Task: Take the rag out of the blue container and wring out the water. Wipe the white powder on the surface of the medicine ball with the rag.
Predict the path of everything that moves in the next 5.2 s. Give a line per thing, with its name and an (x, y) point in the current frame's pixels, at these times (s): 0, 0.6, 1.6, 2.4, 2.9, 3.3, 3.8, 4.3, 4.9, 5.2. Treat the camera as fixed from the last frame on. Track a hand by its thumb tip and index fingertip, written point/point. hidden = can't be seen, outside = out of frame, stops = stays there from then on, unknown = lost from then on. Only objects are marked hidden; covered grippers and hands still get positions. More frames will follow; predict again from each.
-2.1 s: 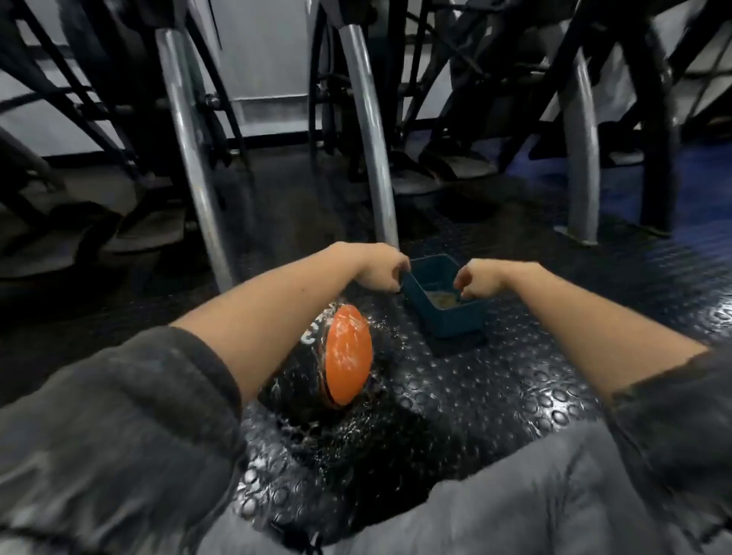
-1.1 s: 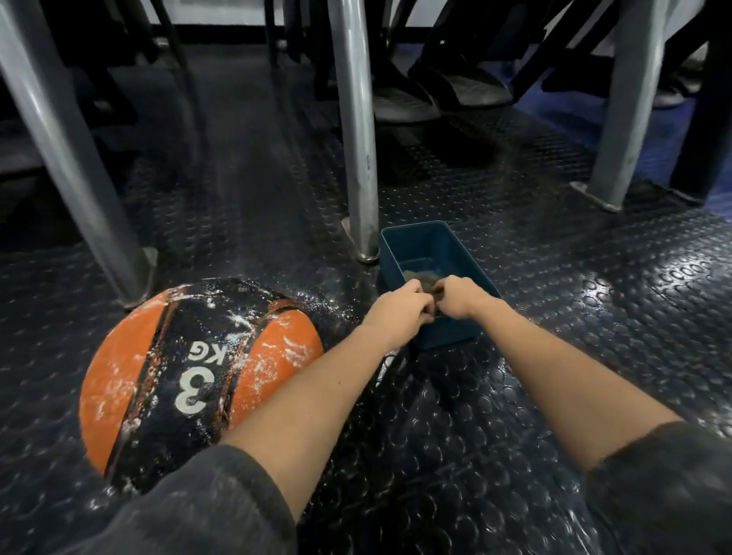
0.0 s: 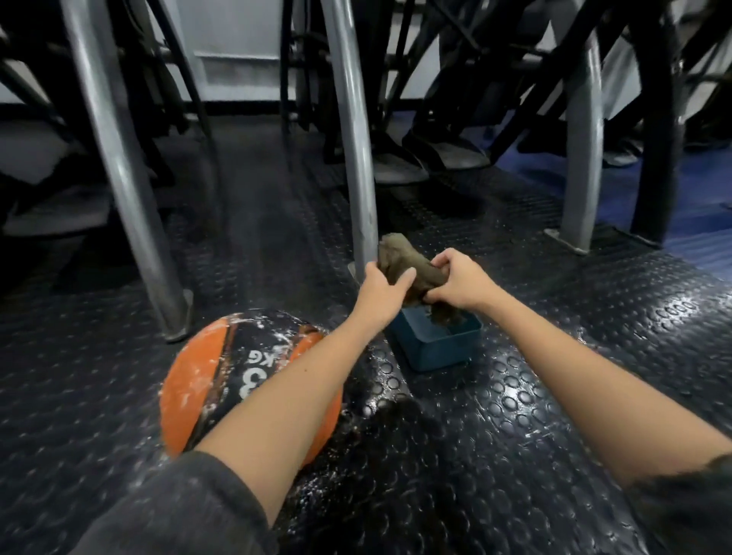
dark olive rag: (414, 270) (288, 321) (305, 345) (333, 356) (338, 375) (349, 367) (348, 390) (335, 366) (351, 374) (339, 394)
left hand: (411, 269)/(386, 264) (275, 303)/(273, 287) (274, 331)/(292, 315) (248, 377)/(233, 321) (273, 376)/(257, 323) (279, 390)/(264, 329) (282, 400)/(261, 328) stops
right hand: (423, 297)/(429, 267) (285, 387)/(306, 275) (314, 364)/(311, 319) (321, 356)/(324, 300) (338, 369)/(335, 336) (344, 340)/(343, 328) (338, 374)/(329, 352) (331, 352)/(326, 320) (356, 364)/(344, 339) (331, 379)/(317, 354)

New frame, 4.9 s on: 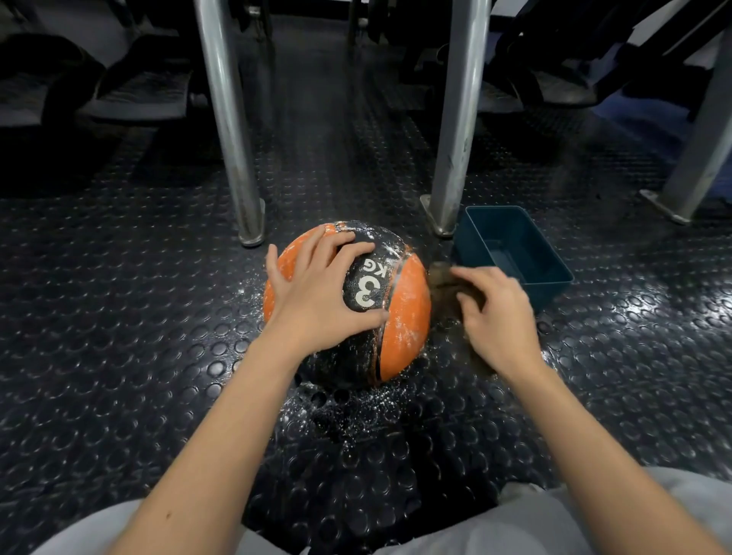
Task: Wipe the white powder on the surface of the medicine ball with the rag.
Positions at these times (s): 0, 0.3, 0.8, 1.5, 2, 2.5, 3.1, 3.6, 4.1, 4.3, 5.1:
dark olive rag: (450, 300) (438, 316) (450, 292) (441, 293) (434, 306) (428, 291) (436, 302) (425, 283) (409, 300) (434, 286) (407, 305)
left hand: (394, 308)/(377, 237) (393, 309)/(377, 238) (392, 309)/(376, 239) (393, 308)/(377, 238) (393, 308)/(377, 237) (393, 308)/(377, 238) (394, 309)/(378, 239) (394, 309)/(378, 237) (393, 309)/(376, 237) (395, 309)/(379, 238) (380, 315)/(372, 239)
right hand: (461, 290)/(451, 263) (436, 300)/(423, 273) (463, 276)/(458, 244) (447, 282)/(436, 250) (444, 296)/(428, 270) (439, 288)/(428, 258) (453, 293)/(435, 267) (442, 279)/(426, 250) (423, 301)/(401, 274) (450, 283)/(434, 250) (424, 301)/(402, 272)

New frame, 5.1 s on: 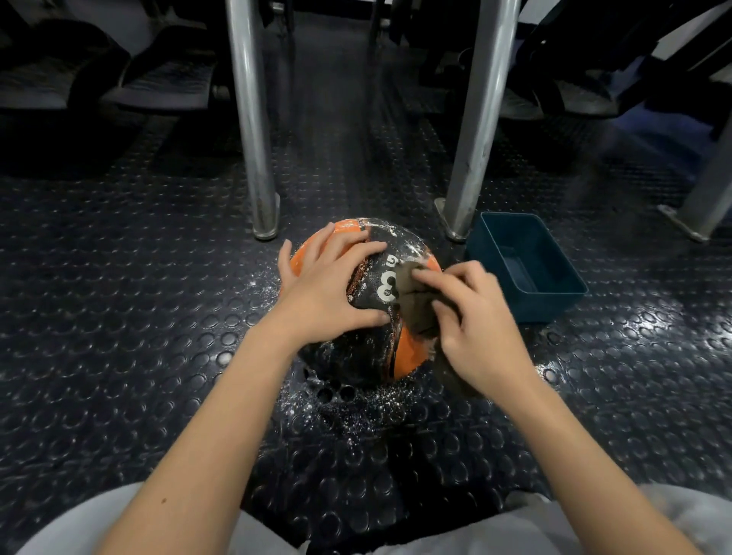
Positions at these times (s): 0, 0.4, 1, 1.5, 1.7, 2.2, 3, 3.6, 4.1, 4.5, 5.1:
dark olive rag: (422, 307) (411, 310) (444, 295) (432, 317) (443, 300) (428, 305) (459, 305) (425, 305) (452, 299) (457, 294) (434, 305)
right hand: (439, 304)/(418, 273) (427, 321)/(398, 299) (466, 302)/(441, 274) (439, 303)/(426, 272) (455, 286)/(445, 256) (438, 298)/(424, 272) (475, 302)/(463, 273) (437, 299)/(427, 270) (468, 289)/(465, 260) (473, 287)/(468, 254) (444, 286)/(431, 260)

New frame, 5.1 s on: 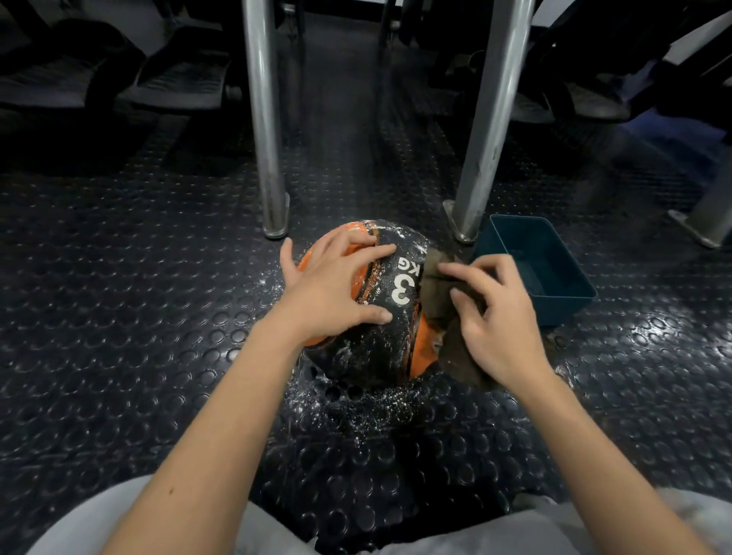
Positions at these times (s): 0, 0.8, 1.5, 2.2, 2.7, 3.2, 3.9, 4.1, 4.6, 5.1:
dark olive rag: (445, 307) (466, 291) (463, 294) (449, 292) (472, 287) (441, 305) (471, 294) (455, 300) (475, 295) (460, 298)
orange and black medicine ball: (369, 303) (376, 303) (375, 303) (377, 305) (386, 309) (381, 308) stops
left hand: (398, 313)/(400, 239) (415, 311)/(402, 239) (415, 315)/(407, 241) (417, 322)/(399, 235) (422, 337)/(422, 246) (430, 304)/(408, 246) (389, 297)/(396, 244) (378, 287)/(395, 241) (415, 291)/(399, 238) (418, 298)/(408, 242)
right hand: (455, 288)/(442, 262) (472, 279)/(465, 249) (475, 291)/(465, 265) (467, 295)/(452, 264) (487, 281)/(472, 255) (451, 289)/(434, 265) (481, 280)/(468, 254) (458, 300)/(447, 274) (482, 288)/(471, 266) (467, 276)/(457, 250)

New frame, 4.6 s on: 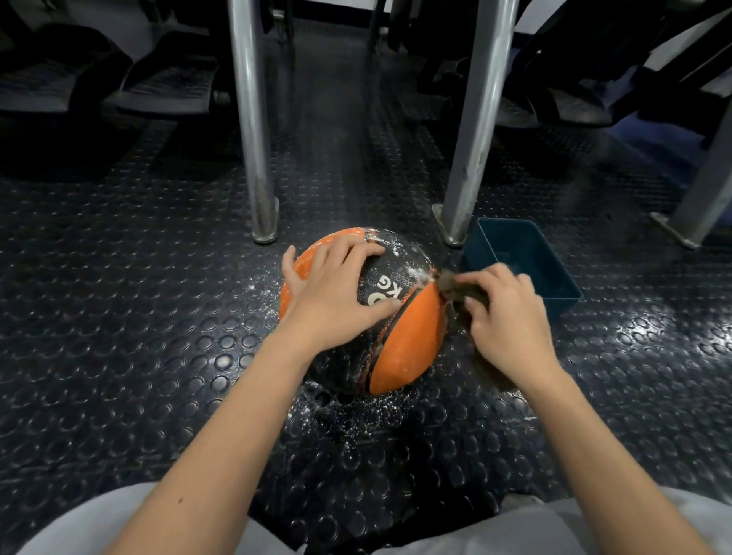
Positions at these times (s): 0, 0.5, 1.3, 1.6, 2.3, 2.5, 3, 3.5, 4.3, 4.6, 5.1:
dark olive rag: (462, 298) (447, 300) (456, 303) (474, 308) (436, 316) (466, 308) (442, 303) (440, 328) (430, 337) (453, 328) (448, 328)
orange and black medicine ball: (364, 311) (367, 312) (376, 317) (373, 316) (370, 314) (370, 315) (372, 316) (378, 318) (373, 316) (373, 317) (368, 314)
left hand: (403, 294)/(386, 242) (405, 301)/(395, 245) (420, 313)/(414, 254) (415, 308)/(407, 250) (407, 305)/(398, 249) (406, 304)/(397, 248) (412, 311)/(405, 254) (419, 320)/(420, 258) (413, 315)/(408, 251) (419, 315)/(412, 250) (383, 337)/(395, 247)
right hand: (469, 290)/(457, 269) (453, 278)/(443, 253) (463, 282)/(452, 255) (489, 294)/(474, 269) (447, 294)/(437, 270) (479, 280)/(480, 253) (442, 288)/(434, 261) (428, 308)/(414, 286) (423, 300)/(415, 283) (451, 291)/(444, 274) (445, 294)/(440, 274)

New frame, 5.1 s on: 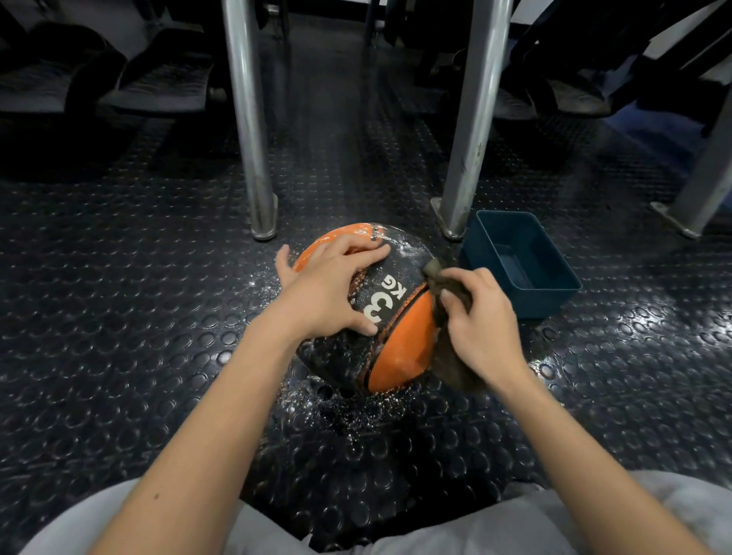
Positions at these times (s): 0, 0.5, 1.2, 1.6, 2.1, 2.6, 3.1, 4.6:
dark olive rag: (447, 320) (452, 303) (419, 320) (405, 316) (408, 323) (439, 314) (443, 320) (395, 315)
orange and black medicine ball: (367, 308) (363, 302) (362, 301) (359, 298) stops
left hand: (383, 330)/(394, 241) (400, 318)/(388, 234) (395, 323)/(384, 230) (386, 317)/(389, 239) (375, 328)/(375, 230) (379, 334)/(386, 236) (382, 334)/(388, 236) (377, 328)/(386, 236)
right hand: (444, 287)/(438, 267) (456, 286)/(450, 267) (420, 300)/(410, 279) (406, 313)/(399, 288) (416, 305)/(407, 287) (443, 290)/(437, 272) (447, 283)/(445, 263) (412, 324)/(382, 300)

